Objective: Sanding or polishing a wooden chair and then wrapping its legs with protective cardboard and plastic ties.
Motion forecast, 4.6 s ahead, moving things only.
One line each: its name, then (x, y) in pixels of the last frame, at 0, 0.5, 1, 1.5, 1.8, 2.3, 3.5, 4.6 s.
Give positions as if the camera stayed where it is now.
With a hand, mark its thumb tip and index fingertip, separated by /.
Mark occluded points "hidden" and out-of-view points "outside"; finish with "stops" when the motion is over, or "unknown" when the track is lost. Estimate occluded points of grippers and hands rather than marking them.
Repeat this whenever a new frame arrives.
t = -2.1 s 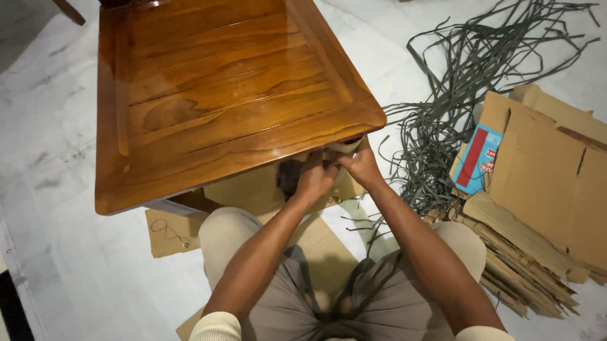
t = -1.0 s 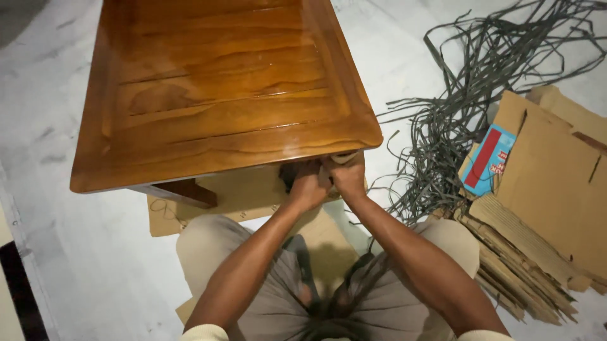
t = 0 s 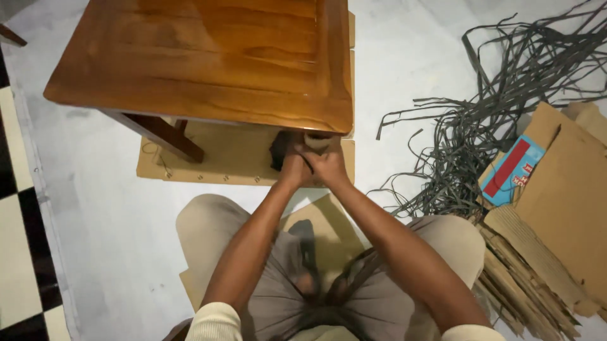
rolled brown cardboard sleeve: (316, 146) (314, 141) (299, 140) (295, 133) (292, 137) (293, 147) (305, 135) (301, 149)
dark plastic tie strip: hidden hidden hidden hidden hidden hidden (343, 150) (311, 137)
left hand: (322, 156)/(305, 139) (331, 151)/(300, 120) (318, 147)/(283, 135) (312, 136)/(282, 124) (308, 140)/(290, 134) (302, 158)/(285, 145) (332, 140)/(297, 115) (285, 124)/(286, 115)
right hand: (303, 157)/(313, 140) (326, 154)/(336, 114) (325, 163)/(333, 140) (358, 174)/(364, 162) (404, 169)/(410, 164) (428, 163)/(427, 159) (327, 133)/(324, 115) (303, 142)/(311, 127)

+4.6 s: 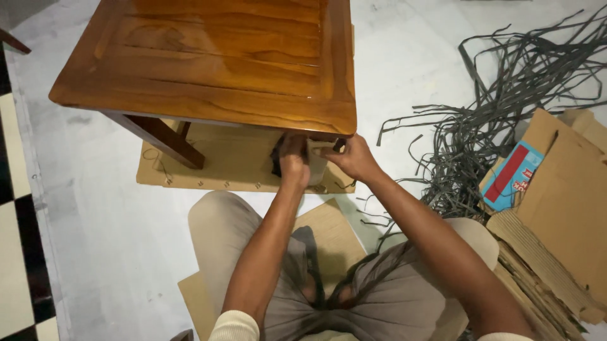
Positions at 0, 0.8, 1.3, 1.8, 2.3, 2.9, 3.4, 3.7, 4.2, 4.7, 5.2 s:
rolled brown cardboard sleeve: (318, 161) (320, 171) (319, 184) stops
dark plastic tie strip: (327, 149) (311, 153) (317, 157) (317, 170) (318, 173) (320, 179) (321, 174) (324, 173) (325, 171) (326, 170) (329, 168)
left hand: (300, 135)/(301, 126) (307, 159)/(309, 162) (314, 162)/(314, 164) (317, 175)/(314, 174) (326, 198)/(325, 195) (333, 203)/(338, 198) (322, 194)/(322, 189) (320, 191)/(319, 191) (324, 196)/(325, 194) (324, 181)/(325, 181) (325, 169)/(324, 168)
right hand: (321, 154)/(328, 139) (325, 155)/(332, 140) (329, 161)/(337, 151) (330, 173)/(327, 177) (326, 173)/(326, 178) (321, 179)/(322, 176) (328, 181)/(327, 175) (336, 182)/(332, 175) (338, 181)/(333, 175) (338, 177)/(336, 174) (340, 175)/(337, 171)

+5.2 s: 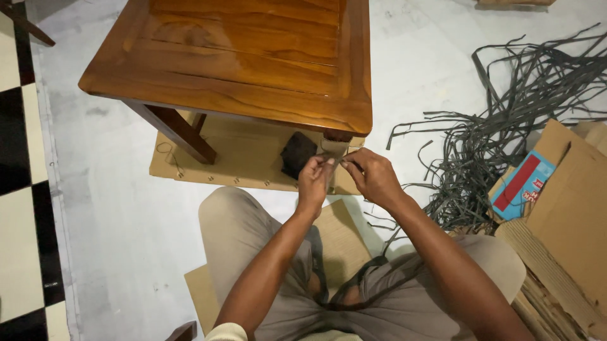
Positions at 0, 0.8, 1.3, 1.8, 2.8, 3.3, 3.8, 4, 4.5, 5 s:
dark plastic tie strip: (336, 158) (337, 152) (337, 153) (337, 152) (336, 152) (339, 150) (341, 150) (341, 150) (342, 148) (345, 146)
left hand: (332, 160)/(331, 159) (335, 169)/(336, 158) (335, 170)/(332, 171) (331, 171)/(331, 172) (335, 166)/(336, 167) (332, 159)/(340, 152) stops
right hand: (347, 165)/(344, 161) (346, 164)/(342, 160) (355, 152)/(352, 149) (356, 143)/(363, 152) (343, 158)/(339, 152) (344, 157)/(343, 157) (348, 155)/(346, 156) (349, 156)/(347, 156) (349, 153)/(349, 151) (348, 157)/(345, 151)

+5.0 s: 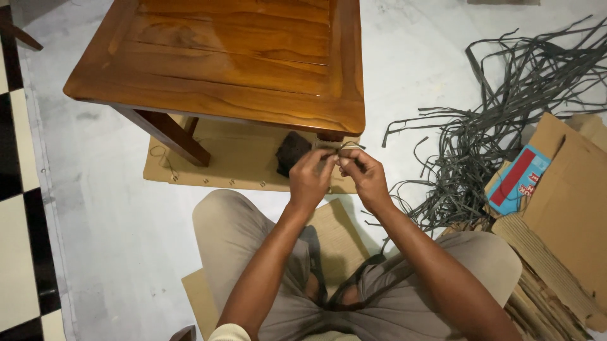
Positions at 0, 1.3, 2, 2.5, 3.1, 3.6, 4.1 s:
left hand: (335, 158)/(332, 156) (326, 156)/(325, 156) (340, 168)/(328, 170) (330, 164)/(326, 171) (379, 218)/(375, 218) (380, 230)/(375, 230) (381, 231)/(379, 231)
right hand: (342, 161)/(339, 154) (348, 163)/(346, 162) (337, 173)/(335, 171) (346, 184)/(344, 177) (402, 213)/(402, 208) (408, 213)/(413, 204) (418, 206)/(417, 202)

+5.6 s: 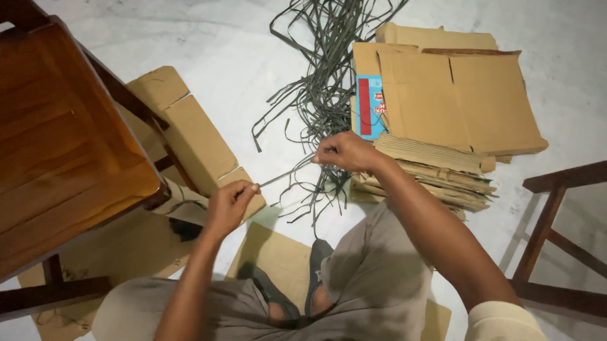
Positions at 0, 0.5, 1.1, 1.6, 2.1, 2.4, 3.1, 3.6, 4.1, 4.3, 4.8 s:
dark plastic tie strip: (286, 173) (272, 159) (236, 179) (228, 139) (223, 165) (216, 168) (220, 171) (222, 200) (223, 199) (226, 196) (223, 192)
left hand: (256, 190)/(258, 195) (236, 190)/(240, 192) (231, 184)/(238, 187) (190, 212)/(192, 220) (189, 180)/(194, 185) (184, 183)/(186, 192) (205, 211)/(208, 209) (217, 203)/(218, 202) (222, 195)/(223, 195) (224, 193)/(224, 193) (227, 194)/(224, 191)
right hand: (317, 163)/(318, 162) (301, 131)/(301, 128) (241, 177)/(242, 179) (244, 129)/(251, 133) (213, 163)/(207, 164) (207, 166)/(206, 169) (230, 171)/(232, 175) (230, 201)/(227, 199) (232, 209)/(231, 212) (234, 208)/(231, 198) (232, 191)/(227, 189)

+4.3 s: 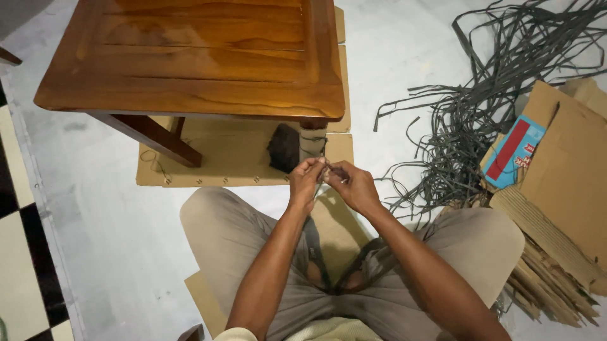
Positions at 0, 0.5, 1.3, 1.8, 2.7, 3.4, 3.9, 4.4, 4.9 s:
dark plastic tie strip: (324, 165) (325, 160) (322, 161) (322, 157) stops
left hand: (321, 161)/(320, 161) (325, 163)/(323, 159) (324, 168)/(326, 169) (317, 159)/(318, 162) (324, 171)/(321, 169) (319, 170)/(316, 173) (315, 171)/(314, 174) (322, 170)/(323, 169) (323, 160)/(325, 159)
right hand: (330, 180)/(331, 169) (335, 164)/(331, 160) (332, 164)/(331, 163) (331, 160)/(330, 162) (334, 161)/(334, 159) (342, 143)/(338, 145) (339, 147)/(336, 145) (328, 157)/(327, 155) (324, 159)/(326, 159)

